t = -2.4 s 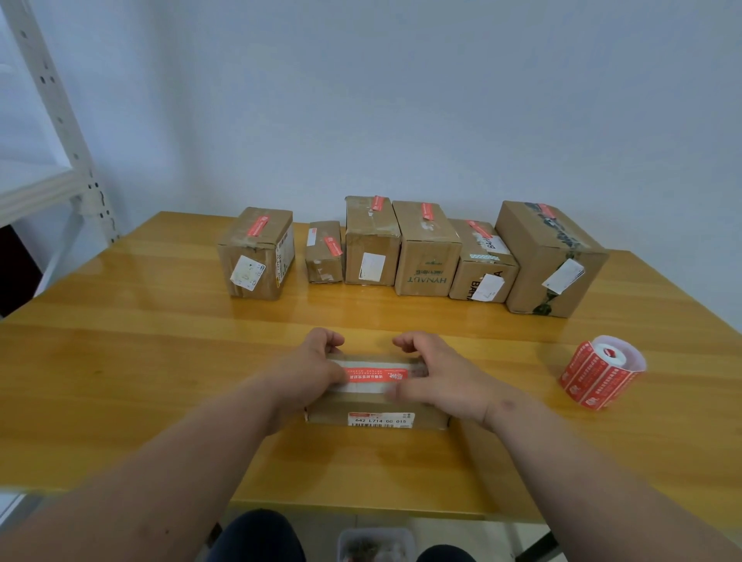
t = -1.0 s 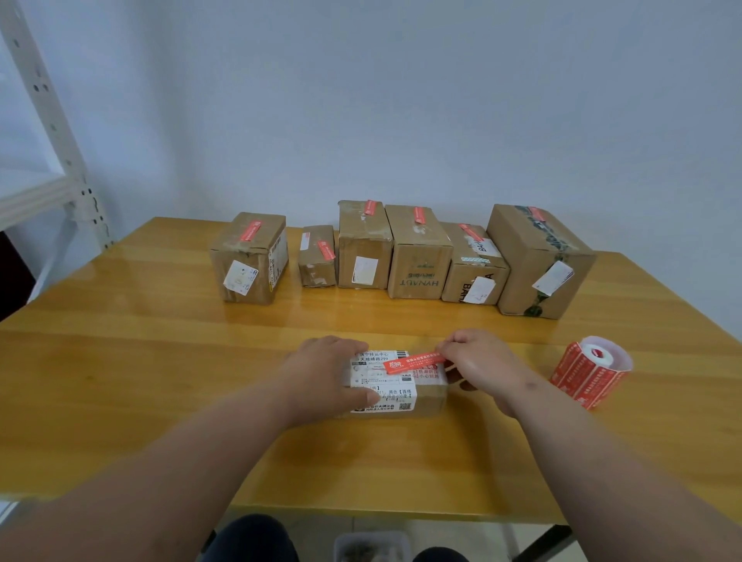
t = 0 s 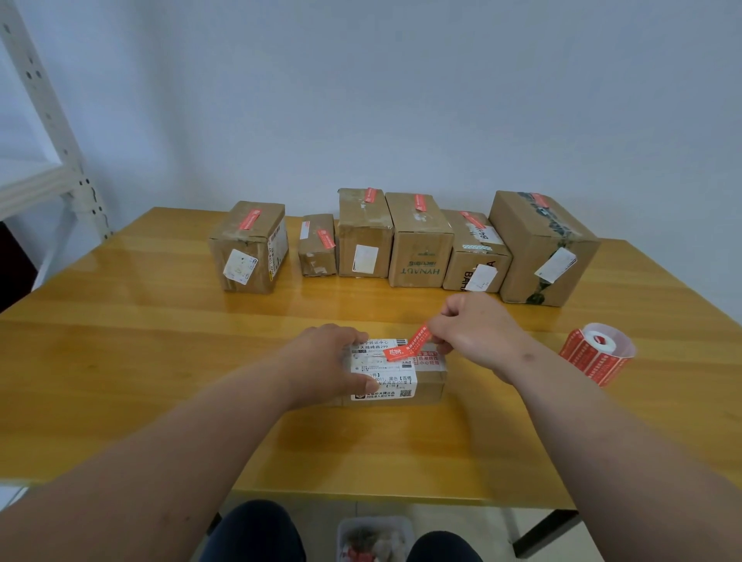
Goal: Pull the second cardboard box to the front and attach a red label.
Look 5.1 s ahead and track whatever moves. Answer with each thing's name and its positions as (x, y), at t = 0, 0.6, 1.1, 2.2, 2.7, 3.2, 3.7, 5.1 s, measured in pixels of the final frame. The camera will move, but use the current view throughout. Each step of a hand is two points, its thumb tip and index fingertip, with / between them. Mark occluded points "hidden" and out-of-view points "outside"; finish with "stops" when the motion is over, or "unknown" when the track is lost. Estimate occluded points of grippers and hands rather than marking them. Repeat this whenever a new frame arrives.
red label sticker: (412, 346) (396, 318) (379, 325) (380, 351) (381, 355) stops
left hand: (379, 383)/(368, 328) (380, 383)/(365, 317) (363, 329)/(345, 348) (359, 335)/(348, 347) (362, 336)/(351, 343) (363, 340)/(351, 344) (350, 333)/(347, 321) (354, 342)/(345, 325)
right hand: (425, 319)/(434, 333) (418, 294)/(422, 309) (398, 305)/(407, 324) (403, 344)/(415, 356) (401, 347)/(415, 359) (403, 350)/(415, 360) (403, 349)/(398, 339) (402, 351)/(392, 346)

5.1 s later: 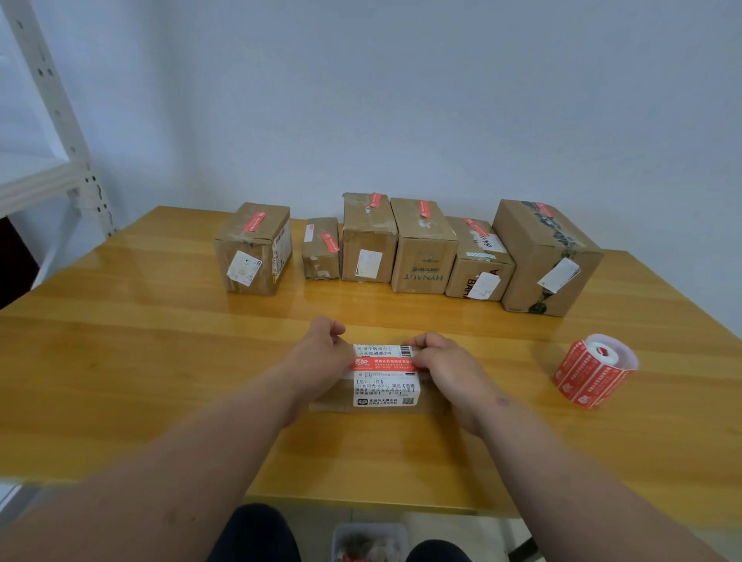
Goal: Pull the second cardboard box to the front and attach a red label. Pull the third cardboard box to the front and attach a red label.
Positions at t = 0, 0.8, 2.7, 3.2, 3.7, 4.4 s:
narrow cardboard box with white tape: (378, 379) (377, 379) (307, 340) stops
small brown cardboard box: (321, 248) (321, 248) (321, 248) (321, 243) (325, 245) (385, 297)
red label sticker: (384, 364) (383, 364) (306, 325) (306, 325) (306, 325) hidden
red label sticker: (329, 242) (329, 242) (329, 242) (329, 242) (334, 233) (400, 280)
left hand: (357, 347)/(348, 329) (351, 359)/(351, 334) (312, 272)/(309, 259) unknown
right hand: (404, 357)/(395, 352) (409, 359)/(394, 354) (343, 282)/(332, 275) (331, 260)/(331, 244) (335, 236)/(336, 228) (414, 288)/(417, 280)

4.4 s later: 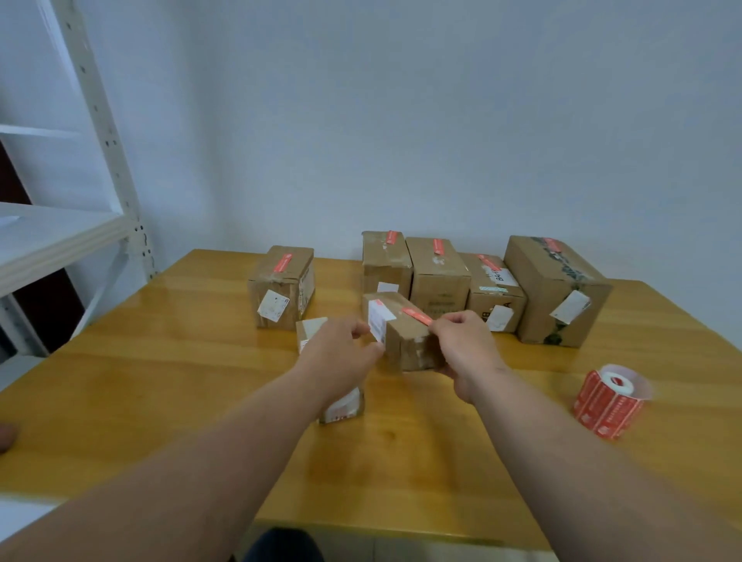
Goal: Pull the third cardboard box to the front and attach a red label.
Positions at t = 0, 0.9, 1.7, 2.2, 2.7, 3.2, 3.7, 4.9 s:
narrow cardboard box with white tape: (328, 371) (327, 313) stops
small brown cardboard box: (403, 331) (399, 342) (399, 391) (397, 391) (394, 393) (395, 391) (394, 389) (390, 393)
red label sticker: (417, 315) hidden (416, 368) (415, 369) (413, 362) (412, 359) (418, 342) (395, 369)
left hand: (383, 339)/(372, 325) (319, 334)/(328, 300) (407, 391)/(391, 350) (404, 392)/(386, 349) (404, 392)/(385, 349) (402, 393)/(382, 360) (387, 361)/(376, 360) (378, 359)/(367, 368)
right hand: (431, 322)/(433, 315) (397, 371)/(405, 327) (430, 353)/(430, 351) (435, 348)/(435, 356) (432, 336)/(432, 346) (428, 334)/(429, 342) (441, 326)/(439, 333) (413, 350)/(408, 344)

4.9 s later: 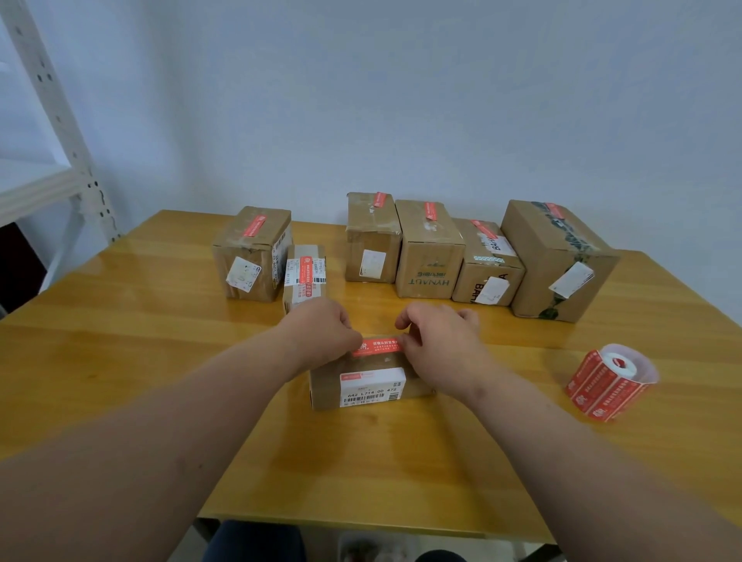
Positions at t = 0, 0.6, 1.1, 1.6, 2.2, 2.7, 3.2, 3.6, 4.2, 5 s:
red label sticker: (378, 346) (376, 353) (375, 353) (375, 355) (379, 360) (383, 358) (380, 359) (380, 360) (380, 360) (375, 368)
left hand: (359, 337)/(347, 346) (360, 342)/(346, 351) (361, 340)/(346, 347) (359, 345)/(344, 350) (382, 356)/(353, 323) (364, 356)/(356, 325) (360, 341)/(355, 324) (373, 355)/(359, 327) (354, 343)/(356, 327) (329, 347)/(351, 331)
right hand: (398, 327)/(393, 320) (396, 332)/(391, 329) (395, 334)/(392, 332) (396, 339)/(396, 325) (383, 352)/(397, 335) (402, 357)/(394, 338) (409, 337)/(396, 340) (382, 357)/(389, 344) (406, 345)/(396, 343) (395, 396)/(388, 341)

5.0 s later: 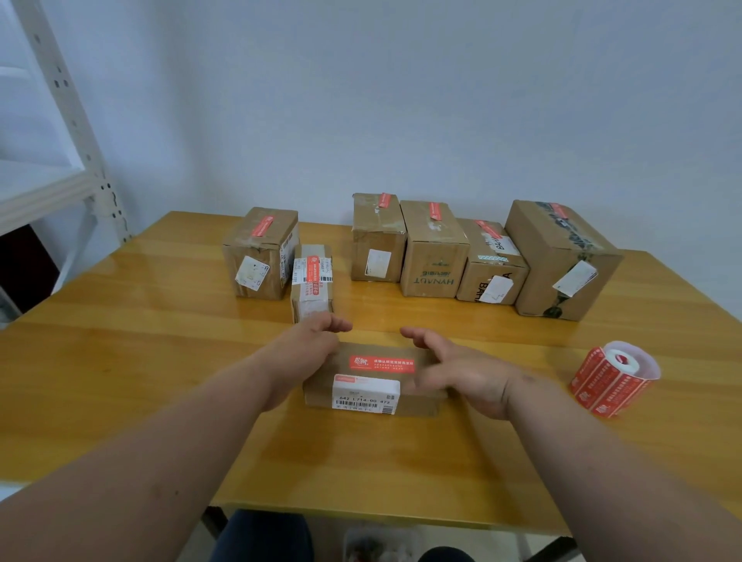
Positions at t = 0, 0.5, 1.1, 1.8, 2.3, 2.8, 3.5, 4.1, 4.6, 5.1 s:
small brown cardboard box: (373, 380) (382, 365) (380, 386) stops
red label sticker: hidden (410, 357) (410, 360) (409, 361) (388, 366) hidden hidden (384, 363) stops
left hand: (336, 343)/(358, 327) (344, 326)/(342, 358) (390, 398)/(378, 345) (390, 401)/(379, 343) (387, 404)/(375, 347) (386, 401)/(375, 345) (385, 400)/(375, 350) (385, 401)/(374, 346) (383, 400)/(373, 354) (385, 399)/(374, 347)
right hand: (400, 391)/(393, 338) (418, 343)/(416, 340) (425, 344)/(435, 357) (431, 346)/(443, 357) (384, 356)/(387, 357) (380, 357)/(388, 362) (381, 360)/(384, 363) (381, 361)/(395, 363) (372, 363)/(378, 361) (377, 362)/(388, 360)

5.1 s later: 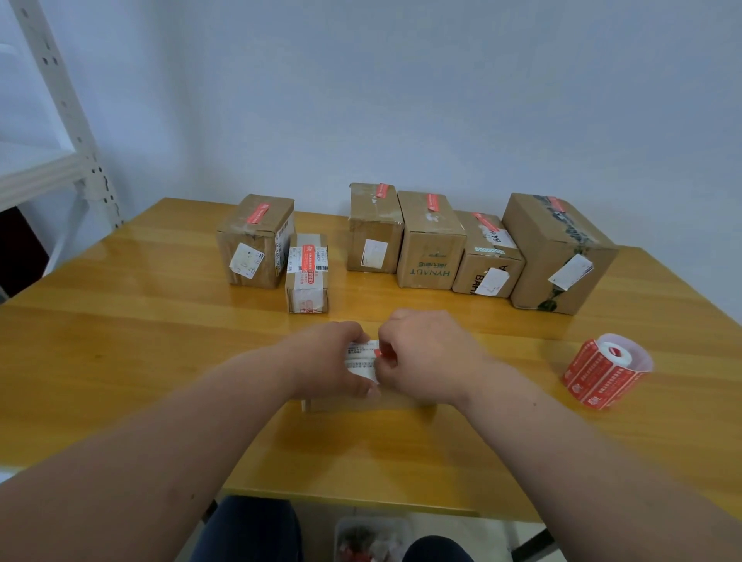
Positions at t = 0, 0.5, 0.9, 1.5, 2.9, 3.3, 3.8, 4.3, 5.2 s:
red label sticker: (379, 353) (397, 339) (411, 329) (430, 313) (385, 317) (379, 338) (376, 333) (382, 346) (382, 351)
left hand: (379, 388)/(369, 336) (380, 390)/(369, 334) (382, 391)/(371, 334) (383, 394)/(372, 336) (370, 318)/(362, 333) (362, 329)/(354, 340) (362, 326)/(352, 336) (362, 336)/(349, 347) (361, 342)/(347, 351)
right hand: (372, 350)/(383, 349) (375, 337)/(382, 339) (393, 319)/(397, 334) (449, 281)/(440, 295) (401, 292)/(402, 312) (400, 312)/(407, 326) (394, 315)/(404, 326) (393, 332)/(404, 341) (393, 341)/(404, 350)

